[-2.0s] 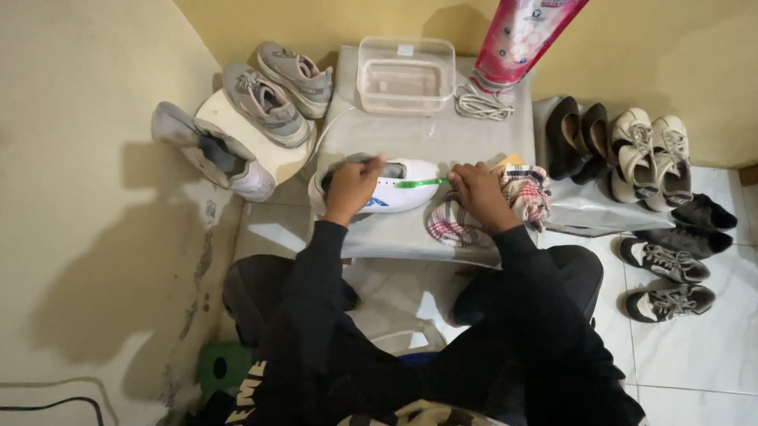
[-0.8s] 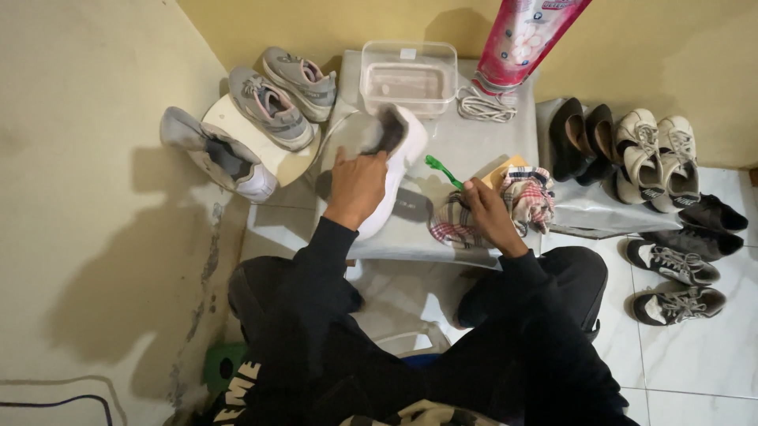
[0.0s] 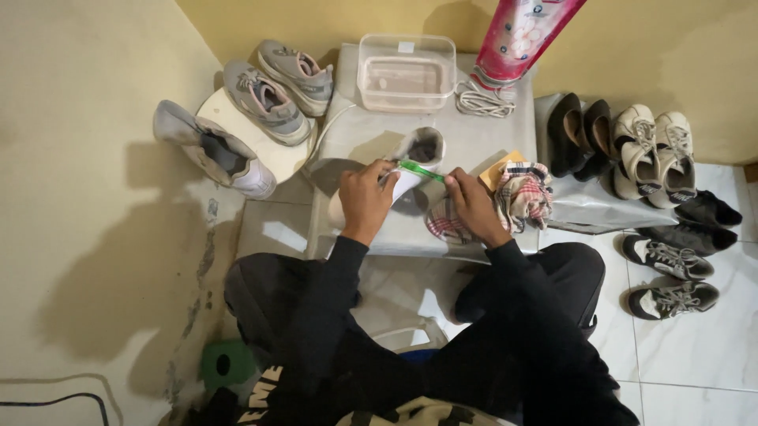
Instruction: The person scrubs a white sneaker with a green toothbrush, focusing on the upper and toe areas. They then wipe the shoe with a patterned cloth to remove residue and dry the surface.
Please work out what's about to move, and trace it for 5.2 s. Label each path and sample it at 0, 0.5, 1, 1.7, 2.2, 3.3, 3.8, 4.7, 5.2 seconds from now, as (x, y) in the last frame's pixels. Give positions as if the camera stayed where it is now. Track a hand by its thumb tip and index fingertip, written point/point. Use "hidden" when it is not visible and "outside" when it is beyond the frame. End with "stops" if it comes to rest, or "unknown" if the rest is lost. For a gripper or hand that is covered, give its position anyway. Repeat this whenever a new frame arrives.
green toothbrush: (426, 173) (427, 170) (423, 169) (417, 178) (411, 187) (424, 162) (411, 186) stops
right hand: (446, 175)/(445, 186) (447, 172)/(451, 179) (445, 170)/(450, 178) (435, 175)/(446, 183) (428, 188)/(448, 195) (437, 168)/(454, 188) (426, 186)/(446, 204) (432, 192)/(451, 209) (432, 187)/(453, 209)

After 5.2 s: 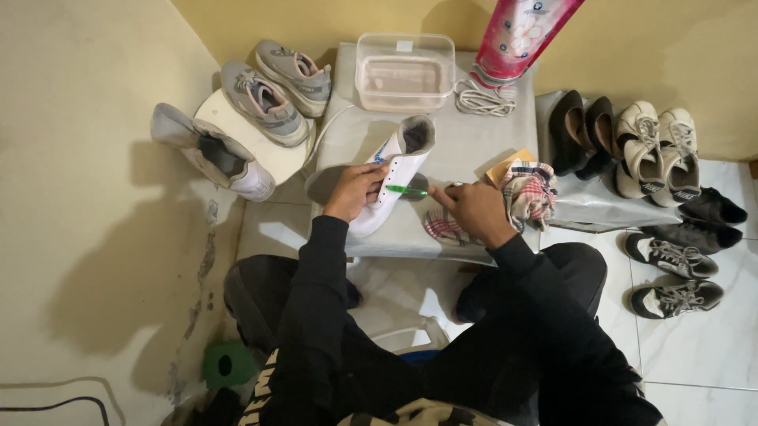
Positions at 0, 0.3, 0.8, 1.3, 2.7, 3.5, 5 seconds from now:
green toothbrush: (413, 191) (425, 165) (418, 183) (432, 173) (421, 193) (416, 177) (408, 216)
right hand: (431, 190)/(453, 211) (439, 167)/(458, 192) (436, 182)/(454, 199) (447, 175)/(458, 195) (424, 212)/(408, 233) (427, 195)/(428, 217) (421, 236)/(418, 259)

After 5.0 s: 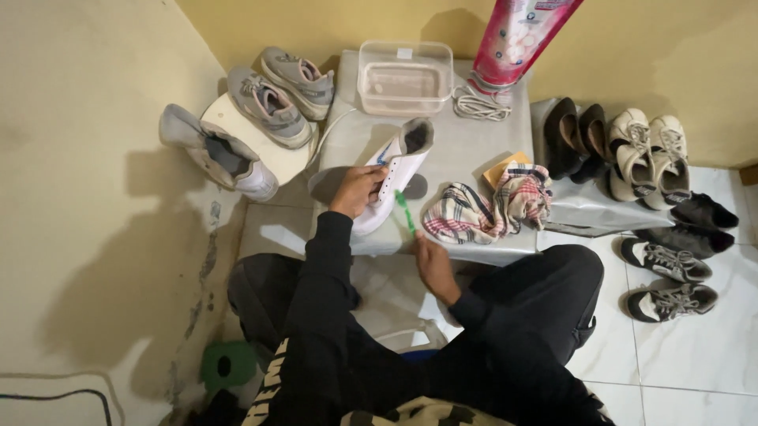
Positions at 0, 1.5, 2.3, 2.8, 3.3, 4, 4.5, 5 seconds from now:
green toothbrush: (407, 214) (404, 206) (420, 182) (418, 181) (420, 178) (414, 189) (418, 185) (415, 195)
right hand: (420, 234)/(417, 256) (420, 219)/(421, 236) (431, 200)/(427, 219) (431, 198)/(428, 222) (431, 194)/(432, 217) (433, 207)/(432, 229) (436, 200)/(434, 224) (435, 209)/(432, 230)

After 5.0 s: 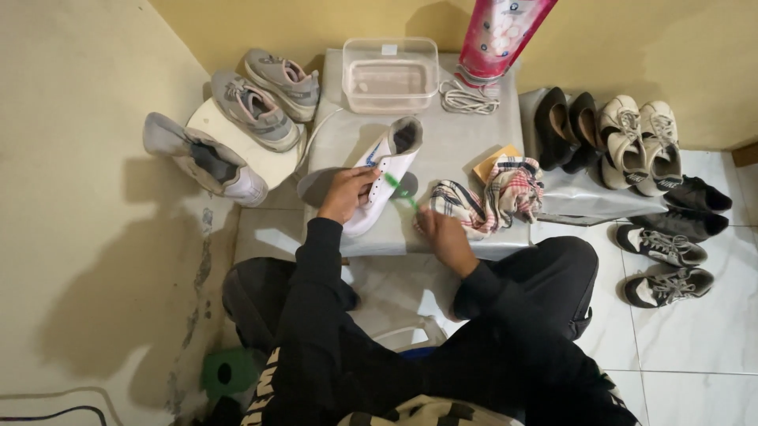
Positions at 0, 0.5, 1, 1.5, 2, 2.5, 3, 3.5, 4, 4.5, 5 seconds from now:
green toothbrush: (405, 194) (405, 188) (409, 171) (409, 170) (414, 179) (407, 176) (407, 175) (395, 177) (405, 175) (408, 166) (414, 169)
right hand: (426, 207)/(424, 229) (424, 199)/(431, 225) (426, 175)/(437, 201) (426, 175)/(438, 197) (433, 179)/(450, 202) (427, 175)/(443, 193) (424, 173)/(441, 191) (413, 176)/(431, 193) (424, 173)/(439, 186) (425, 164)/(439, 180) (433, 167)/(444, 180)

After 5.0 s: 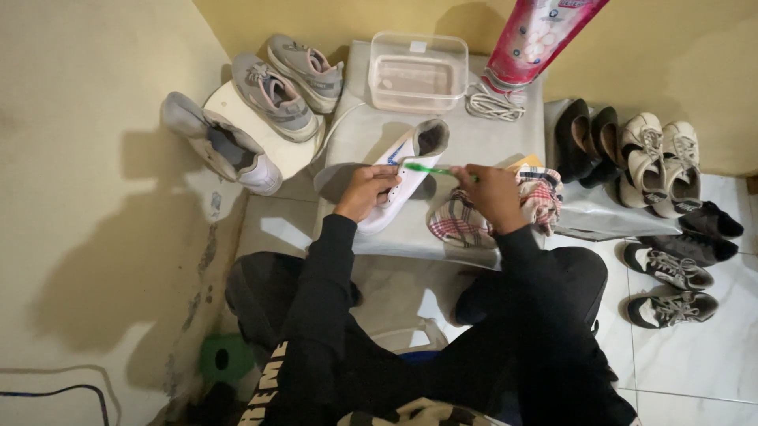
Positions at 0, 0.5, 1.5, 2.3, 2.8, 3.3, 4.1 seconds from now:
white sneaker with blue logo: (402, 175) (401, 177) (401, 175) (399, 175) (394, 173) (395, 173) (387, 168)
green toothbrush: (435, 170) (445, 165) (432, 169) (422, 196) (439, 183) (428, 180) (426, 183)
left hand: (400, 181)/(400, 171) (398, 182)/(398, 171) (399, 181)/(398, 171) (392, 162)/(397, 165) (376, 189)/(389, 183) (389, 212)/(381, 197) (408, 187)/(394, 191)
right hand: (454, 170)/(464, 184) (464, 165)/(475, 182) (448, 168)/(466, 184) (443, 195)/(450, 206) (461, 190)/(465, 215) (445, 196)/(447, 222) (440, 202)/(441, 231)

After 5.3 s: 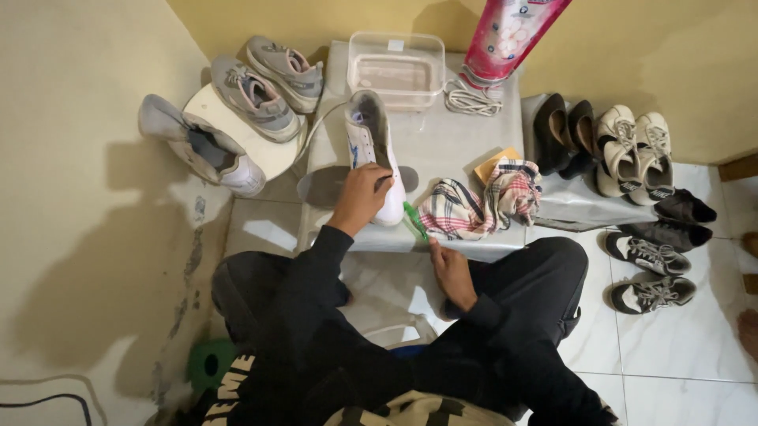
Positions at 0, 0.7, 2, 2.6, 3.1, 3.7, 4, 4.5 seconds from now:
white sneaker with blue logo: (375, 157) (373, 159) (372, 158) (370, 160) (376, 158) (383, 157) (373, 154) (361, 181)
green toothbrush: (418, 222) (400, 216) (396, 200) (390, 205) (401, 200) (411, 192) (430, 174) (413, 173)
left hand: (391, 178)/(394, 176) (376, 177)/(381, 173) (362, 178)/(379, 170) (356, 167)/(375, 159) (368, 154)/(372, 155) (371, 148)/(377, 151) (364, 157)/(374, 148) (366, 165)/(367, 162)
right hand: (434, 240)/(438, 268) (421, 227)/(431, 250) (421, 207)/(431, 222) (409, 207)/(427, 222) (427, 205)/(437, 224) (437, 197)/(447, 223) (452, 184)/(460, 218) (424, 195)/(421, 219)

